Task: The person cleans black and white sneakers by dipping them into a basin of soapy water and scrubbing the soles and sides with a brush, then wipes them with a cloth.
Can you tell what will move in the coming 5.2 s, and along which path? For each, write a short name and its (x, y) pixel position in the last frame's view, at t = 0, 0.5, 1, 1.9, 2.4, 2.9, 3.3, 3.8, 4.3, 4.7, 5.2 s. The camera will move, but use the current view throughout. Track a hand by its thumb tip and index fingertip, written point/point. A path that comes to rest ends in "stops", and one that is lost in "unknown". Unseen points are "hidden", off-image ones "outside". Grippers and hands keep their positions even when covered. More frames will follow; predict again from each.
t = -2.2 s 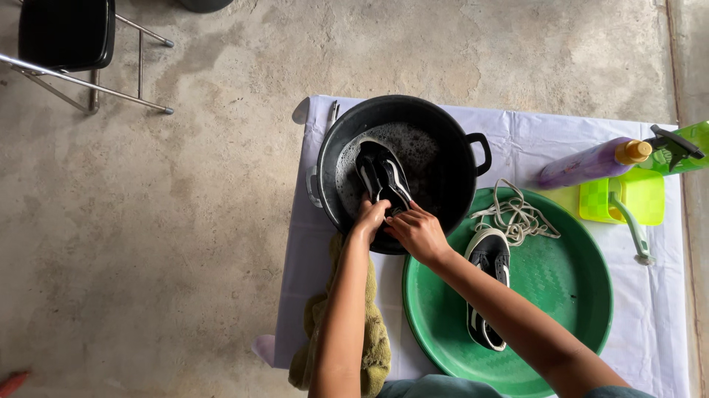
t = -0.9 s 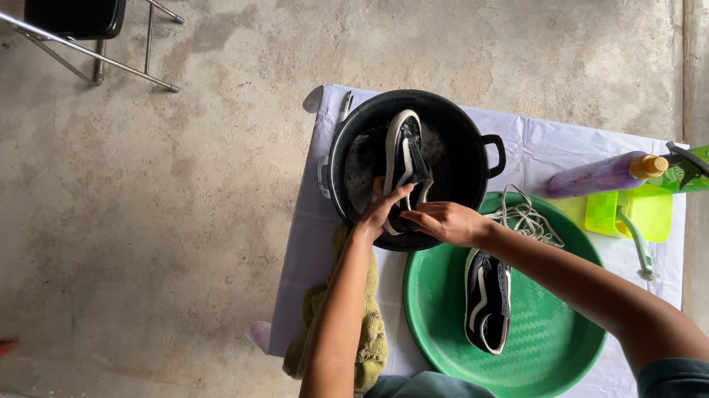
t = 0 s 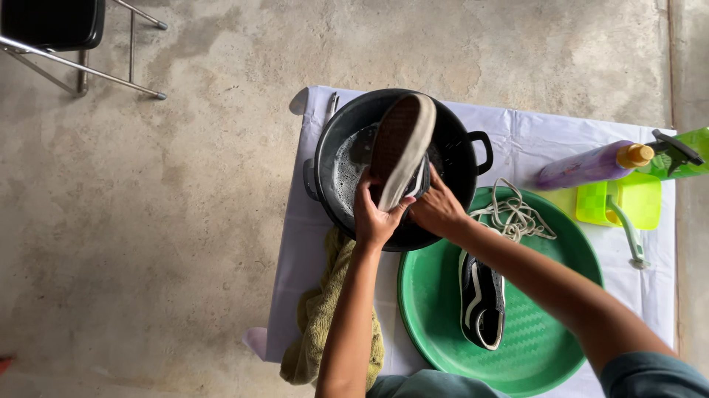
black sneaker with white stripe: (403, 155) (387, 161) (364, 163) (363, 156) (359, 160) (393, 166) (386, 166) (369, 165) (392, 172) (392, 167) (371, 160)
left hand: (415, 199)/(378, 177) (402, 200)/(364, 178) (363, 192)/(341, 172) (361, 178)/(357, 159) (355, 180)/(346, 162) (391, 192)/(369, 167) (382, 191)/(366, 170) (371, 195)/(354, 174) (386, 198)/(371, 172) (384, 194)/(375, 171) (371, 189)/(357, 169)
right hand: (408, 205)/(401, 186) (404, 203)/(396, 188) (428, 189)/(418, 187) (411, 179)/(395, 181) (380, 234)/(383, 207) (424, 213)/(422, 204) (408, 242)/(420, 232) (391, 238)/(394, 227) (416, 236)/(426, 187) (400, 252)/(415, 241) (402, 223)/(396, 211)

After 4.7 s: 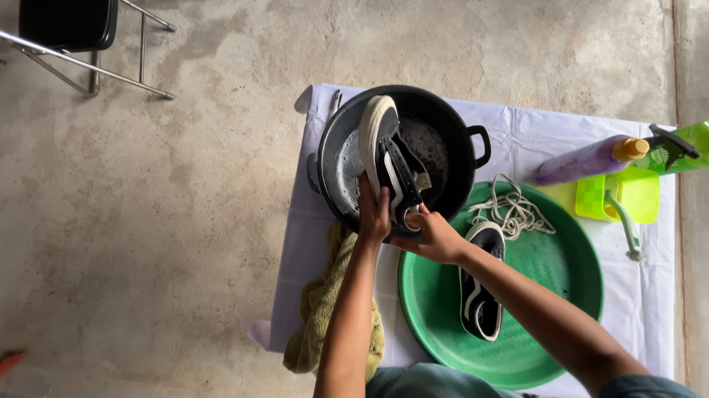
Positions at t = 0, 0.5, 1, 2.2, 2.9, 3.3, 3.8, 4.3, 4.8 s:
black sneaker with white stripe: (392, 164) (372, 157) (382, 160) (372, 159) (363, 161) (371, 154) (367, 157) (382, 163) (383, 163)
left hand: (384, 190)/(376, 168) (372, 185)/(358, 166) (379, 186)/(367, 165) (377, 173)/(354, 163) (359, 184)/(346, 164) (369, 176)/(351, 160) (364, 180)/(350, 162) (373, 183)/(362, 163) (376, 184)/(362, 162)
right hand: (400, 248)/(415, 237) (402, 218)/(397, 207) (408, 197)/(416, 203) (405, 195)/(414, 191) (400, 192)/(406, 189) (424, 171)/(415, 172) (418, 194)/(396, 168) (414, 222)/(398, 217) (405, 232)/(411, 225)

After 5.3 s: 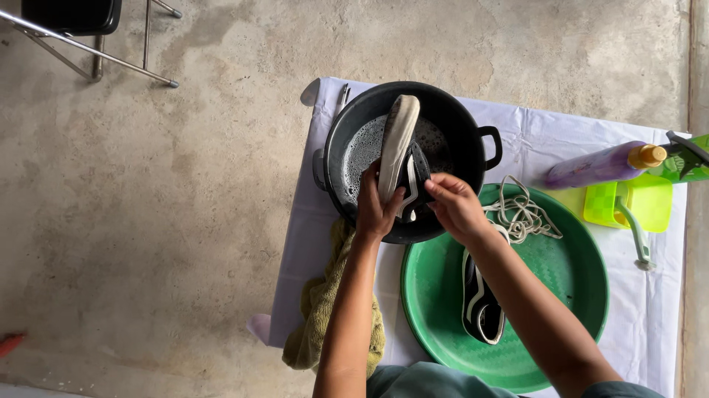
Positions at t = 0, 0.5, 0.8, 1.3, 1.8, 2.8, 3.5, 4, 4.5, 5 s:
black sneaker with white stripe: (404, 158) (408, 168) (411, 169) (440, 136) (441, 118) (386, 156) (391, 151) (388, 153) (388, 155) (354, 167)
left hand: (402, 189)/(379, 159) (409, 191)/(385, 161) (413, 192)/(389, 159) (415, 176)/(405, 126) (427, 167)/(400, 118) (392, 196)/(411, 163) (409, 182)/(384, 145) (405, 180)/(385, 151) (401, 184)/(377, 152) (323, 185)/(384, 169)
right hand: (428, 183)/(421, 182) (413, 193)/(424, 193) (417, 192)/(428, 193) (407, 210)/(412, 209) (402, 214)/(410, 212) (399, 226)/(407, 216) (405, 211)/(406, 190) (404, 212)/(402, 197) (398, 213)/(406, 212) (395, 212)/(405, 211)

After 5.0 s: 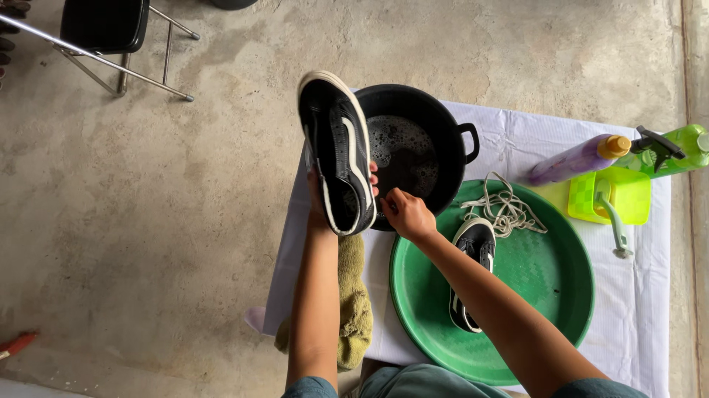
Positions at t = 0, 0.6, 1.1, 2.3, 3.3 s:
black sneaker with white stripe: (337, 153) (383, 212) (428, 233) (501, 267) (524, 273)
left hand: (308, 166)/(365, 156) (350, 210)/(410, 213) (413, 267)/(458, 242) (460, 252)/(491, 255) (459, 287)/(440, 261)
right hand: (381, 203)/(391, 203) (397, 201)/(394, 203) (463, 318)/(475, 293) (542, 320)/(552, 327) (538, 289)/(539, 304)

